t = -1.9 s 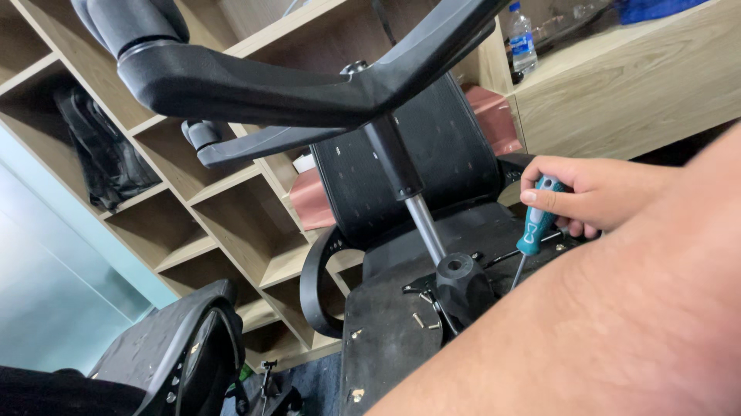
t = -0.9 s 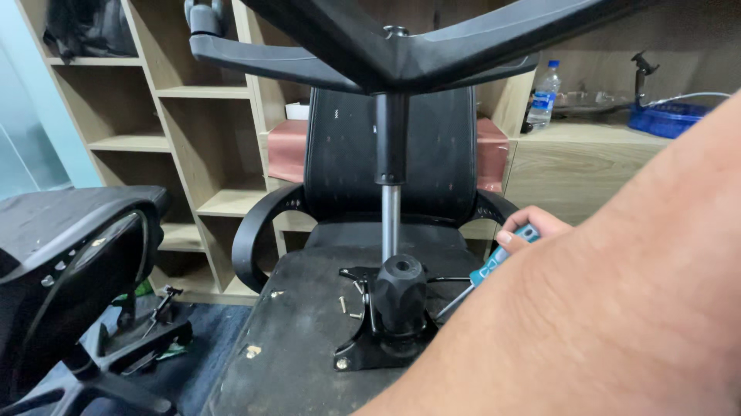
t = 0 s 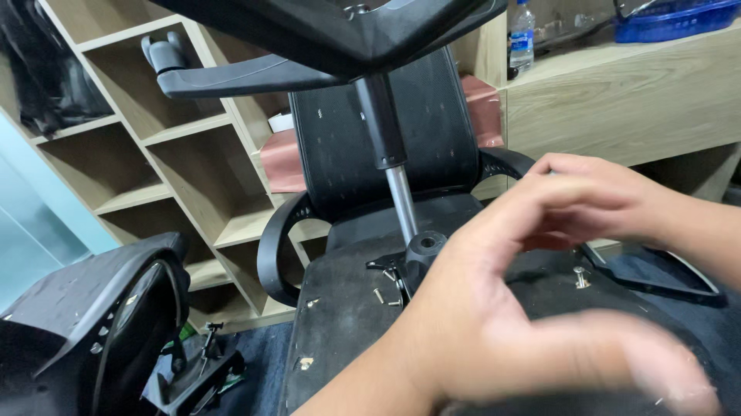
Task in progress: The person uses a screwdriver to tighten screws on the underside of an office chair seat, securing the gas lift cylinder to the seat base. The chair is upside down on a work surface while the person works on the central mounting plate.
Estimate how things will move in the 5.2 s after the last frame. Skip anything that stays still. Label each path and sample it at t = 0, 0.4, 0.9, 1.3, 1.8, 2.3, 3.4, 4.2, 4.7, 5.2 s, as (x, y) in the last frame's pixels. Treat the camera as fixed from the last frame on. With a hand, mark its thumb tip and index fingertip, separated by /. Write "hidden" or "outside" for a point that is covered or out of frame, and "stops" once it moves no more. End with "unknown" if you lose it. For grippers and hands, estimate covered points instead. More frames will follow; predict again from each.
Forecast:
teal and gray screwdriver: (508, 232) (512, 224) (512, 226) (512, 227) (513, 227) (517, 228) stops
left hand: (614, 327)/(594, 224) (538, 297)/(477, 236) (520, 303)/(481, 243) (520, 304)/(482, 246) (522, 305)/(485, 245) (524, 305)/(489, 248) stops
right hand: (524, 197)/(525, 195) (534, 193)/(519, 187) (540, 197)/(520, 184) (532, 196)/(521, 183) (534, 201)/(522, 188) (538, 203)/(519, 180) (534, 195)/(532, 201) (546, 201)/(529, 184) (543, 201)/(532, 191) (540, 207)/(530, 193)

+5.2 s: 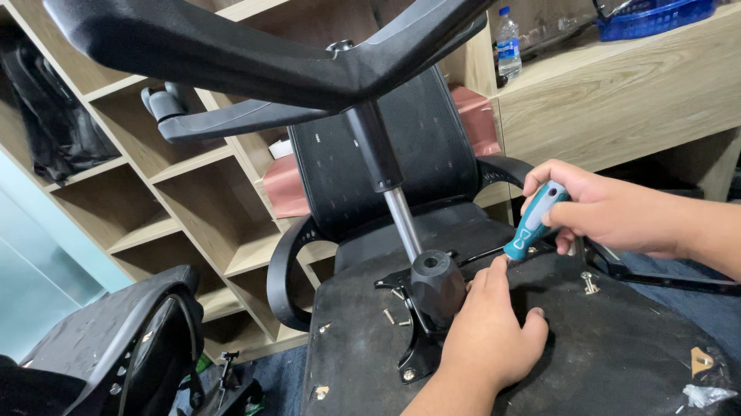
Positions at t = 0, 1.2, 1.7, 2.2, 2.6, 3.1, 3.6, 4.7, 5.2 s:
right hand: (541, 213)/(529, 200) (539, 208)/(540, 212) (532, 205)/(534, 208) (539, 208)/(535, 210) (530, 202)/(533, 208) (538, 207)/(531, 202) (534, 215)/(531, 202) (534, 209)/(530, 204) (538, 207)/(532, 204)

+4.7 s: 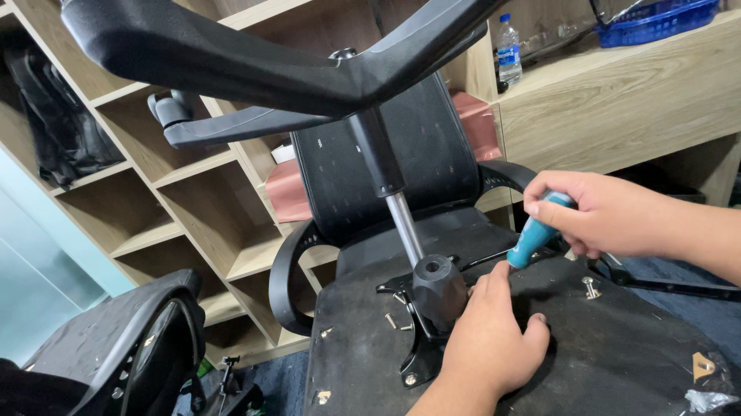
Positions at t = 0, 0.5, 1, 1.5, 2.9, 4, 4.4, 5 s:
teal and gray screwdriver: (527, 246) (529, 246) (529, 246) (528, 247) (532, 248) (527, 245) (526, 247) (524, 223)
left hand: (543, 322)/(499, 263) (542, 322)/(501, 264) (544, 325)/(501, 266) (542, 323)/(500, 263) (547, 327)/(504, 266) (544, 328)/(499, 266) (539, 337)/(498, 269) (469, 275)/(450, 231)
right hand: (535, 214)/(532, 208) (540, 212)/(534, 209) (538, 216)/(536, 212) (533, 219)/(527, 213) (539, 219)/(534, 213) (545, 221)/(523, 201) (533, 219)/(528, 206) (539, 190)/(545, 177)

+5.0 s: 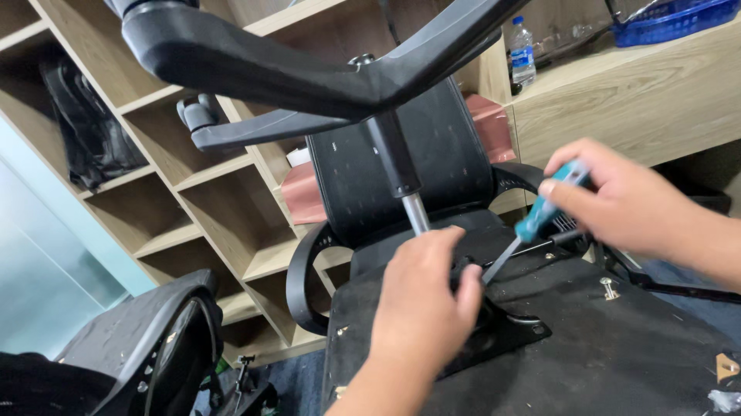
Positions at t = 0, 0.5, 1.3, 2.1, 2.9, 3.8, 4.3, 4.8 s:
teal and gray screwdriver: (533, 224) (524, 194) (512, 206) stops
left hand: (478, 275)/(459, 233) (458, 269)/(443, 248) (460, 262)/(461, 248) (460, 264)/(464, 247) (461, 265)/(464, 246) (467, 266)/(464, 243) stops
right hand: (547, 192)/(553, 179) (564, 162)/(565, 133) (544, 167)/(536, 160) (557, 157)/(537, 161) (557, 168)/(537, 160) (552, 161)/(545, 163) (551, 172)/(540, 159) (553, 179)/(533, 152)

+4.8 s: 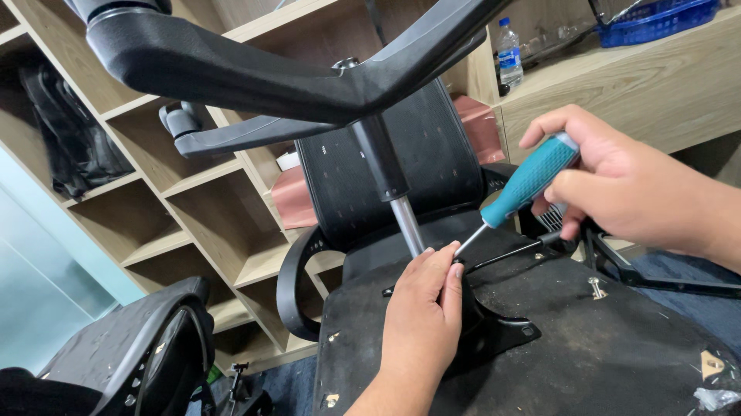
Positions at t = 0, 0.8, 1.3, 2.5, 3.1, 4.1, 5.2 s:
right hand: (541, 181)/(521, 154) (552, 175)/(526, 154) (541, 169)/(532, 168) (543, 176)/(534, 164) (549, 169)/(536, 162) (539, 180)/(524, 151) (544, 175)/(527, 169)

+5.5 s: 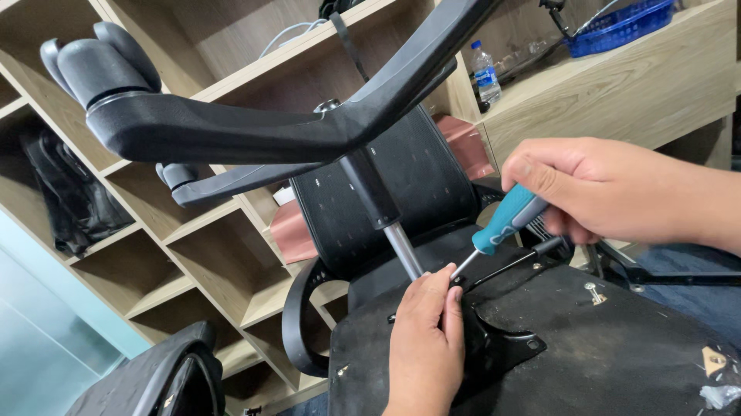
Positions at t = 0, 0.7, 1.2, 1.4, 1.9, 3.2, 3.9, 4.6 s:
teal and gray screwdriver: (494, 231) (490, 226) (492, 229) (494, 232) (492, 233) (490, 226) (477, 231) (485, 233)
left hand: (455, 291)/(449, 266) (454, 292)/(449, 267) (455, 294)/(449, 269) (454, 295)/(451, 269) (454, 294)/(448, 269) (456, 293)/(447, 268) (459, 300)/(448, 272) (469, 301)/(456, 273)
right hand: (517, 190)/(515, 194) (521, 203)/(499, 179) (528, 203)/(496, 178) (524, 188)/(514, 191) (519, 181)/(509, 190) (518, 190)/(507, 184) (470, 176)/(474, 191) (498, 198)/(492, 193)

